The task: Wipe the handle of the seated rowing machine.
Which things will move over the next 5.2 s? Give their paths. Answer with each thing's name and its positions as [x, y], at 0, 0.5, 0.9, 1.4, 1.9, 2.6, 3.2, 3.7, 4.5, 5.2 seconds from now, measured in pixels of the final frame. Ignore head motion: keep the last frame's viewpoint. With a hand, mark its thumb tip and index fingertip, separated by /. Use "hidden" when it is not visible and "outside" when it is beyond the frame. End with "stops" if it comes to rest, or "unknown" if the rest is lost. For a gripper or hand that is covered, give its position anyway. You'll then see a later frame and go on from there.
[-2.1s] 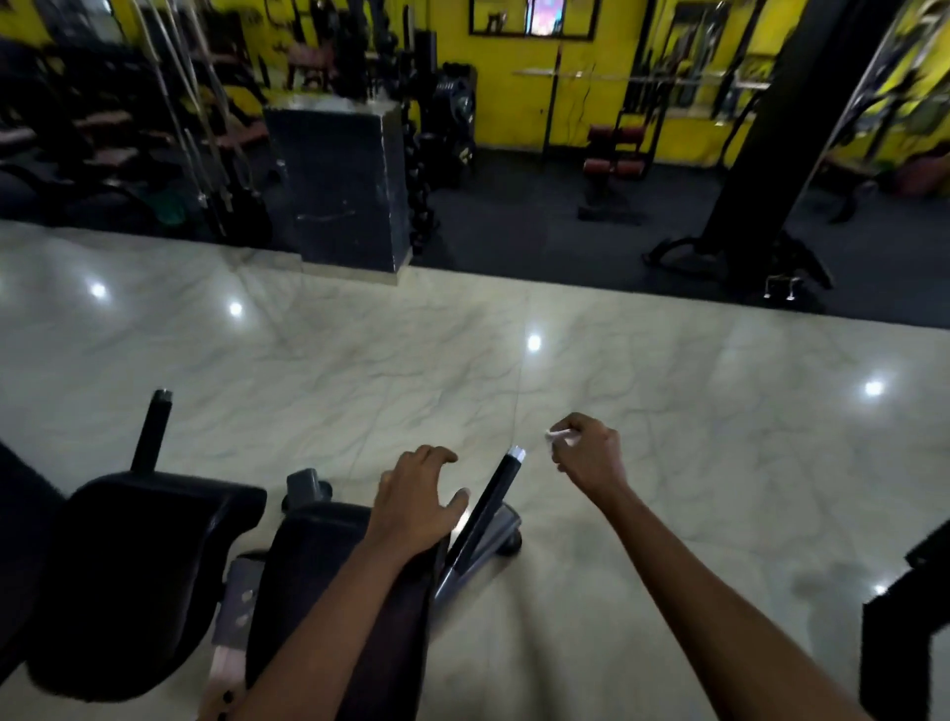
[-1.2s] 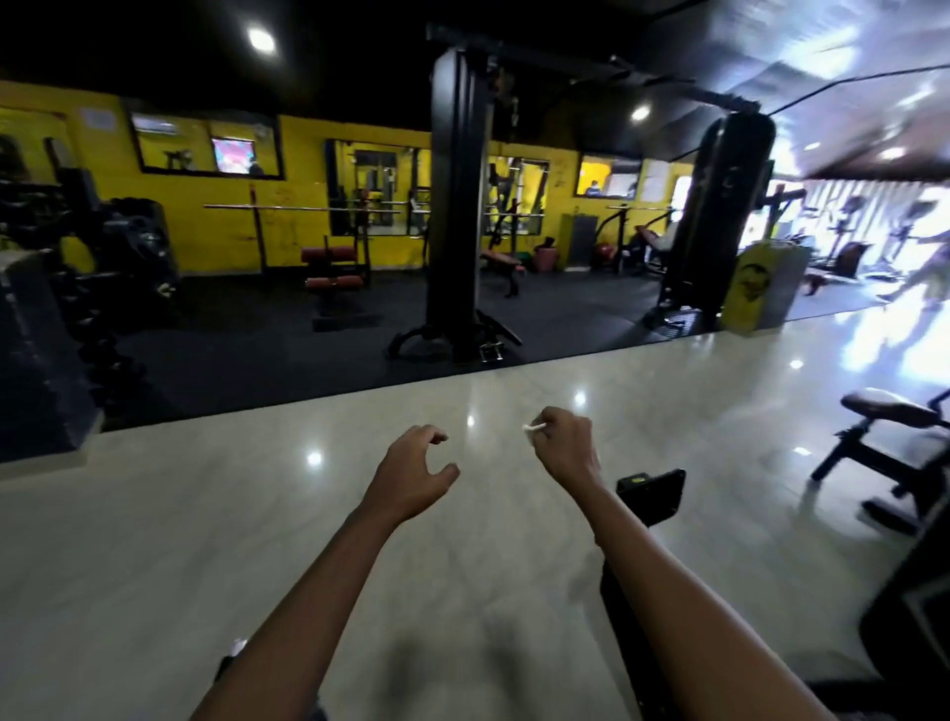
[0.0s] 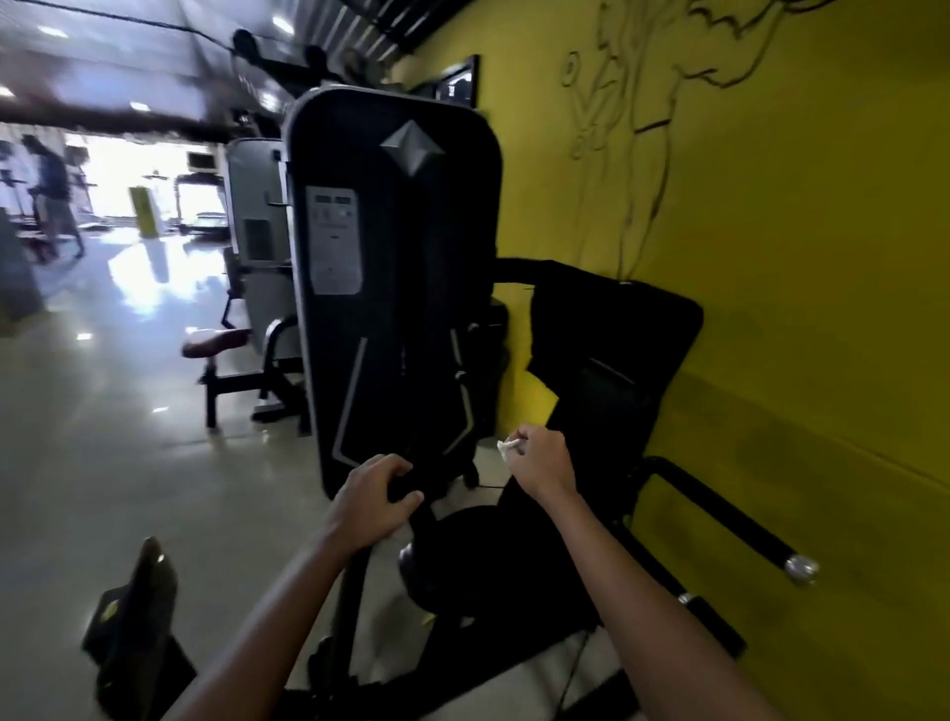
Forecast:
small white wipe: [509, 446] [614, 467] [661, 527] [703, 559] [743, 567] [692, 559] [677, 518] [699, 481] [742, 510] hidden
left hand: [421, 492]/[411, 467] [514, 473]/[512, 451] [534, 480]/[540, 457] [564, 494]/[574, 473] [598, 507]/[608, 488] [579, 489]/[592, 474] [581, 487]/[598, 472] [598, 555]/[629, 537] [578, 560]/[630, 542] [577, 563]/[628, 543]
right hand: [510, 446]/[516, 458] [623, 468]/[621, 481] [668, 528]/[665, 537] [707, 563]/[702, 563] [745, 571]/[741, 573] [697, 566]/[694, 561] [680, 516]/[677, 519] [701, 479]/[703, 470] [750, 537]/[753, 509] [659, 467]/[664, 460]

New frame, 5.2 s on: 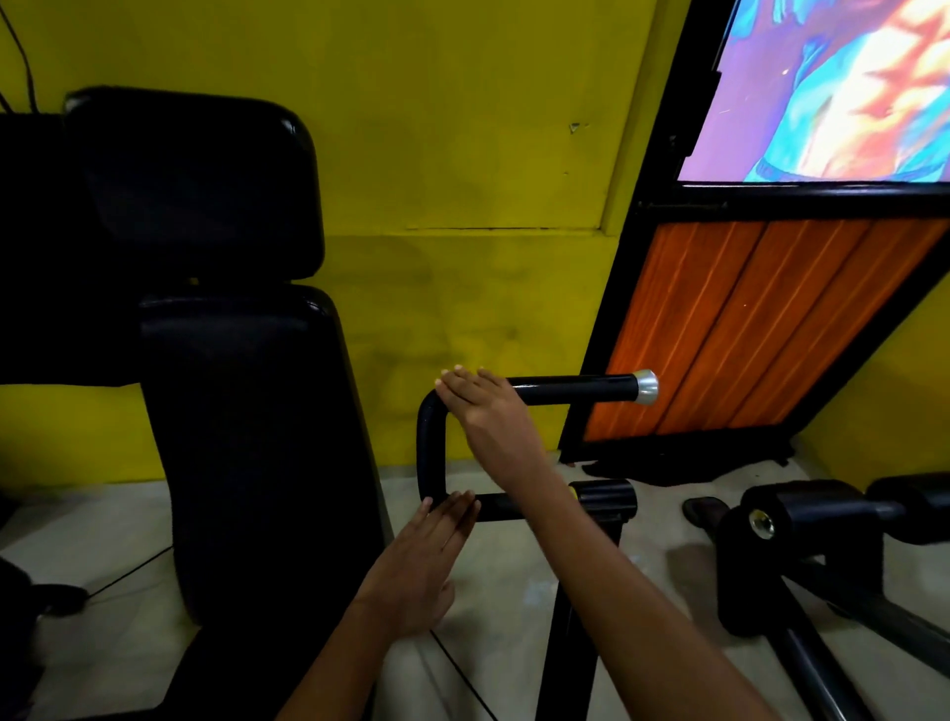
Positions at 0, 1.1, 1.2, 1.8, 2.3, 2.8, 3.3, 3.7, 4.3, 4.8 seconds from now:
small white wipe: hidden [472, 389] [526, 378] [473, 400] [542, 395] [626, 389] [598, 380] [575, 373] [544, 363] hidden
right hand: [458, 407]/[442, 389] [491, 409]/[484, 397] [531, 400]/[526, 391] [489, 428]/[476, 416] [563, 410]/[553, 402] [637, 405]/[629, 396] [455, 382]/[432, 378] [522, 368]/[495, 378] [540, 361]/[527, 359] [487, 392]/[470, 396]

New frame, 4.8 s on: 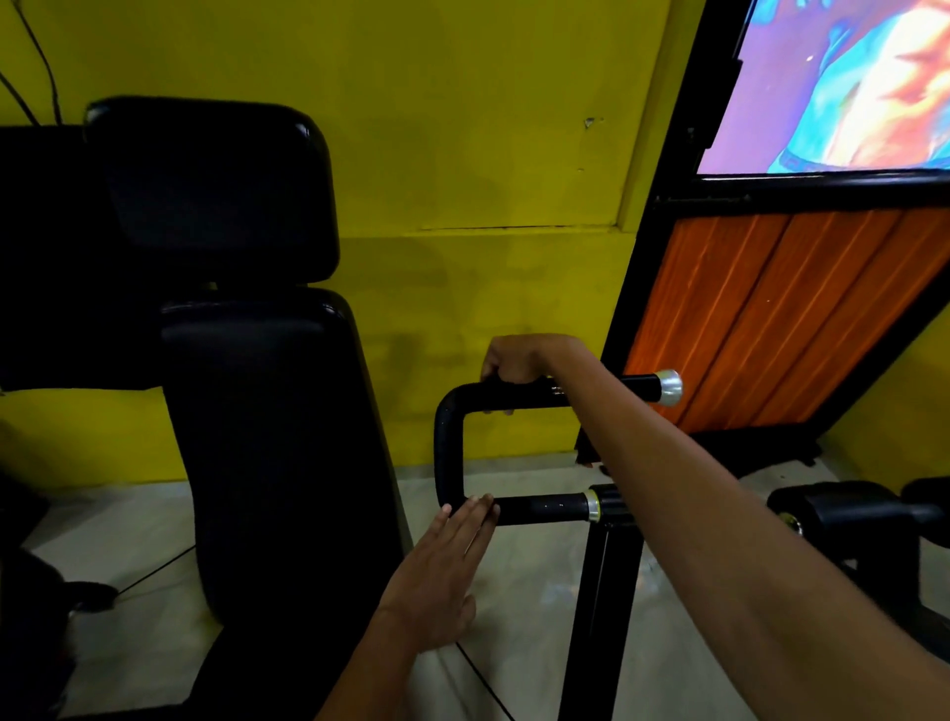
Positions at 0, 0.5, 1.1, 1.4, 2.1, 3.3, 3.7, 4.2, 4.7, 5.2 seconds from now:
small white wipe: hidden hidden hidden [579, 380] [612, 396] [570, 497] [563, 496] [554, 495] [545, 489] [535, 483]
left hand: [469, 618]/[486, 519] [465, 611]/[485, 514] [471, 619]/[484, 519] [477, 616]/[488, 515] [454, 553]/[467, 473] [469, 426]/[479, 369] [473, 448]/[473, 379] [471, 455]/[468, 385] [462, 470]/[458, 399] [461, 471]/[456, 400]
right hand: [504, 394]/[486, 398] [623, 387]/[619, 386] [545, 407]/[532, 389] [600, 422]/[591, 396] [615, 413]/[609, 392] [591, 521]/[571, 498] [484, 528]/[475, 520] [563, 521]/[553, 505] [511, 505]/[481, 481] [553, 489]/[528, 467]

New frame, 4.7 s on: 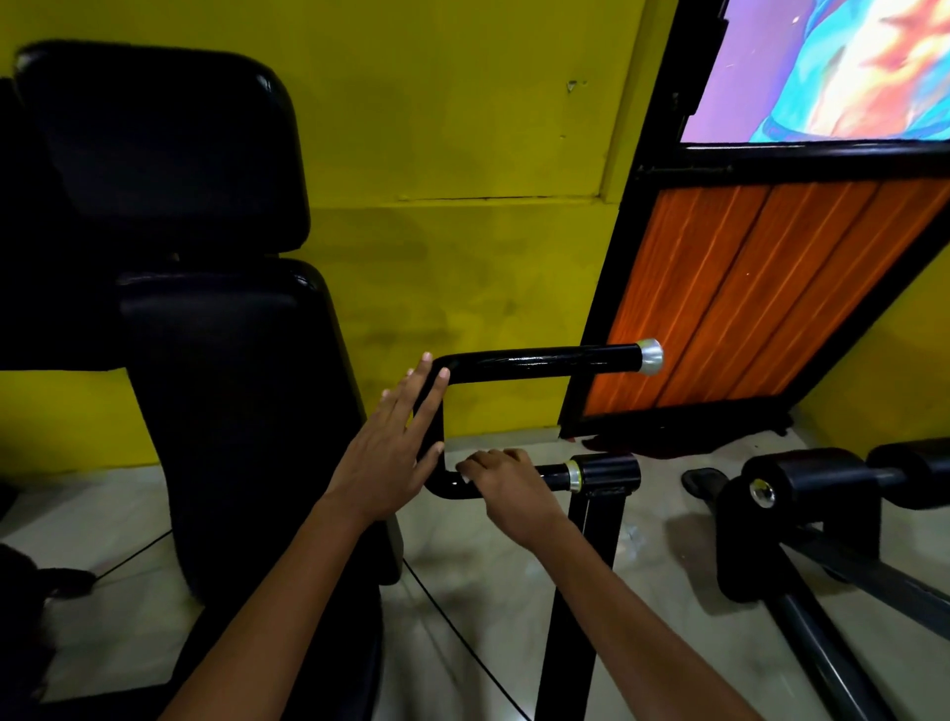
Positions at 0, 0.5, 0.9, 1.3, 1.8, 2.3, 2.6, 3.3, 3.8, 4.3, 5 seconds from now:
small white wipe: [527, 461] [517, 455] [477, 470] [478, 474] [478, 479] [479, 485] [480, 474] [482, 442] [419, 378] [415, 393] [411, 431]
left hand: [443, 443]/[438, 371] [442, 444]/[435, 372] [442, 445]/[435, 374] [442, 446]/[436, 372] [441, 456]/[435, 378] [439, 463]/[433, 383] [437, 464]/[432, 384] [396, 461]/[380, 384] [323, 417]/[297, 351] [330, 409]/[300, 339] [342, 415]/[303, 344]
right hand: [493, 477]/[463, 454] [535, 461]/[510, 439] [488, 465]/[471, 459] [548, 478]/[524, 457] [487, 508]/[474, 492] [497, 518]/[487, 498] [490, 518]/[492, 512] [497, 448]/[488, 438] [432, 390]/[426, 371] [423, 407]/[420, 388] [425, 420]/[419, 404]

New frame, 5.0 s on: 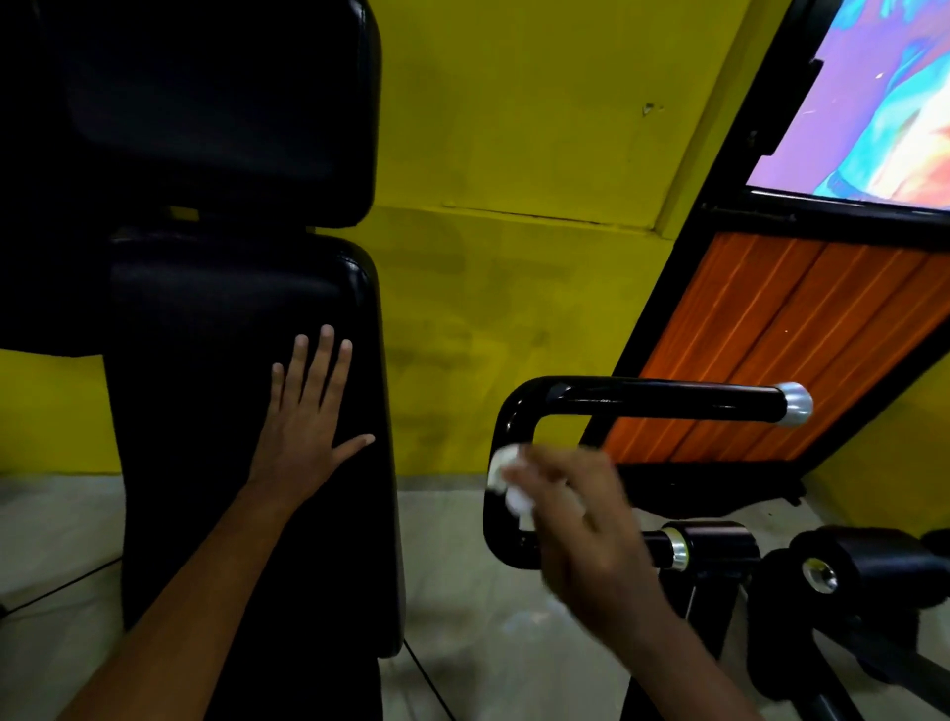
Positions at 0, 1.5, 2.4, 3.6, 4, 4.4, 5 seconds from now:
small white wipe: [509, 476] [517, 425] [539, 468] [540, 429] [513, 410] [481, 387] [418, 342]
left hand: [370, 440]/[338, 346] [366, 442]/[341, 356] [364, 445]/[340, 360] [348, 454]/[343, 363] [350, 456]/[342, 362] [348, 484]/[342, 389] [290, 458]/[231, 373]
right hand: [534, 463]/[520, 438] [518, 452]/[509, 436] [542, 492]/[533, 477] [555, 423]/[547, 410] [486, 493]/[486, 489] [522, 596]/[522, 604] [403, 304]/[421, 331]

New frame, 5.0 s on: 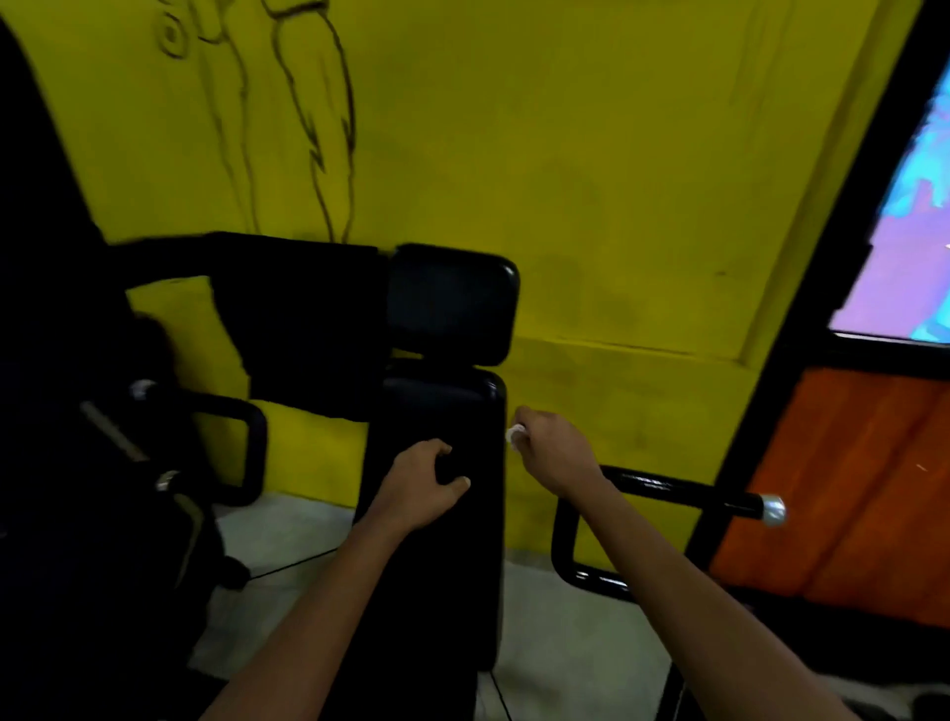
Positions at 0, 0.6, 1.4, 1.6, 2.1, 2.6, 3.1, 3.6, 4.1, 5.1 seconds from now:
small white wipe: [515, 434] [53, 573] hidden hidden hidden outside outside [64, 465] hidden hidden
left hand: [465, 470]/[446, 438] outside unknown
right hand: [510, 419]/[517, 429] [36, 568]/[17, 558] unknown

